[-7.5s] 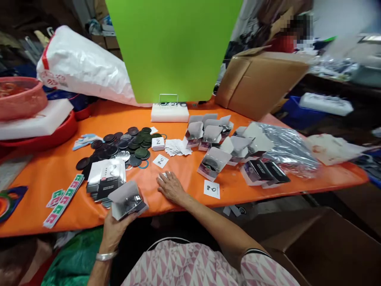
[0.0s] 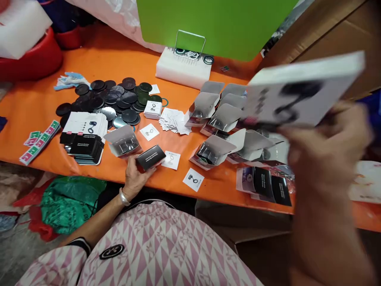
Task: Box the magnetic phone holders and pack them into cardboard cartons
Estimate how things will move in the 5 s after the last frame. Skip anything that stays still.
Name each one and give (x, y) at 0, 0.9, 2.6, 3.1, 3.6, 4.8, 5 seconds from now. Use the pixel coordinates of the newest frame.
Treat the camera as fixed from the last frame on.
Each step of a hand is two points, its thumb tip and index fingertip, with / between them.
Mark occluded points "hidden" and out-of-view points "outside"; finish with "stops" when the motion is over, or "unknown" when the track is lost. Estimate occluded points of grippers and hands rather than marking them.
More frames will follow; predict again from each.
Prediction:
closed black and white box: hidden hidden hidden (282, 107) (300, 108) (203, 174) (200, 167)
closed black and white box: hidden hidden hidden (267, 78) (250, 87) (119, 198) (128, 196)
left hand: (156, 167)/(142, 156) (151, 171)/(140, 156) (174, 174)/(177, 156) (255, 57)/(246, 53) (240, 94)/(253, 86) (133, 174)/(131, 182) (134, 173)/(138, 182)

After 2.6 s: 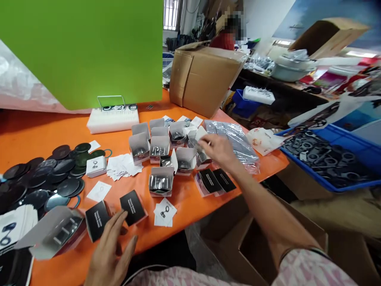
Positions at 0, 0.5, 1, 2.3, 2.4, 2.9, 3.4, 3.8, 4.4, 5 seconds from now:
closed black and white box: (133, 207) (133, 207) (133, 207) (133, 207) (133, 207) (133, 207) (133, 207) (113, 185) (131, 208) (129, 210)
closed black and white box: hidden (196, 120) (205, 117) (142, 247) (127, 249) outside (57, 277) (72, 267) stops
closed black and white box: hidden (170, 116) (170, 120) outside outside outside outside outside outside (104, 285)
left hand: (130, 235)/(126, 212) (154, 109)/(149, 107) (167, 126)/(173, 117) (73, 276)/outside (80, 270)/(88, 281) (74, 271)/(87, 273) (72, 275)/(91, 266) (71, 280)/(91, 264) (76, 276)/(88, 265) outside/(111, 278)
right hand: (198, 142)/(198, 144) (188, 119)/(194, 124) (203, 118)/(203, 117) (151, 228)/(169, 212) (144, 228)/(161, 212) (122, 216)/(145, 184) unknown

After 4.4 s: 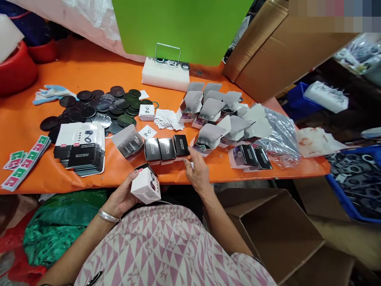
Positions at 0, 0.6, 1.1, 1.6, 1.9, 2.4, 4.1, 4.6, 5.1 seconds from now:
open phone holder box: (129, 143) (129, 143) (115, 141) (105, 142) stops
closed black and white box: (181, 146) (181, 146) (181, 146) (185, 146) (170, 149) hidden hidden (165, 149) (165, 149)
closed black and white box: (146, 185) (164, 181) (210, 168) (208, 160) (204, 161) (191, 148) (183, 140) (186, 134) (176, 148)
left hand: (141, 172)/(145, 171) (155, 173)/(167, 180) (128, 149)/(97, 126) (184, 161)/(186, 133) (170, 159)/(173, 137) (186, 157)/(193, 136) (182, 148)/(187, 132) (174, 130)/(167, 107) (177, 157)/(181, 145)
right hand: (186, 158)/(187, 146) (168, 199)/(172, 174) (206, 175)/(225, 160) (205, 165)/(218, 152) (212, 164)/(208, 157) (199, 145)/(187, 151) unknown

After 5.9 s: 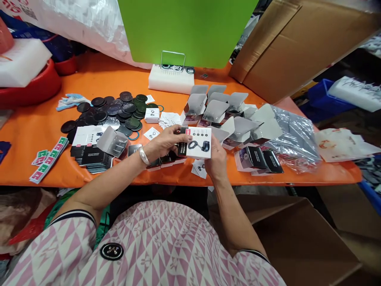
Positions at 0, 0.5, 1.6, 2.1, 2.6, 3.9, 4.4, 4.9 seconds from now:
open phone holder box: (219, 135) (219, 135) (210, 136) (206, 126) (206, 126) (206, 126) hidden hidden
closed black and white box: (135, 151) (135, 151) (135, 151) (134, 158) (135, 158) (135, 158) outside outside
closed black and white box: (168, 150) (168, 150) (168, 150) (168, 151) (169, 150) (162, 159) (249, 199) outside
closed black and white box: (152, 162) (152, 162) (152, 162) (153, 156) (154, 153) (148, 159) (237, 197) (357, 277)
closed black and white box: (177, 148) (177, 145) (177, 145) (179, 146) (182, 147) (176, 159) (290, 220) outside
closed black and white box: (195, 143) (199, 156) (191, 142) (191, 141) (198, 142) (189, 157) (288, 208) outside
left hand: (195, 138)/(190, 134) (199, 153)/(198, 150) (122, 177)/(123, 176) unknown
right hand: (210, 140)/(204, 130) (199, 160)/(205, 146) (205, 145)/(203, 144) (197, 143)/(197, 141) (194, 154)/(201, 146) (183, 157)/(192, 154) (288, 224)/(322, 214) outside

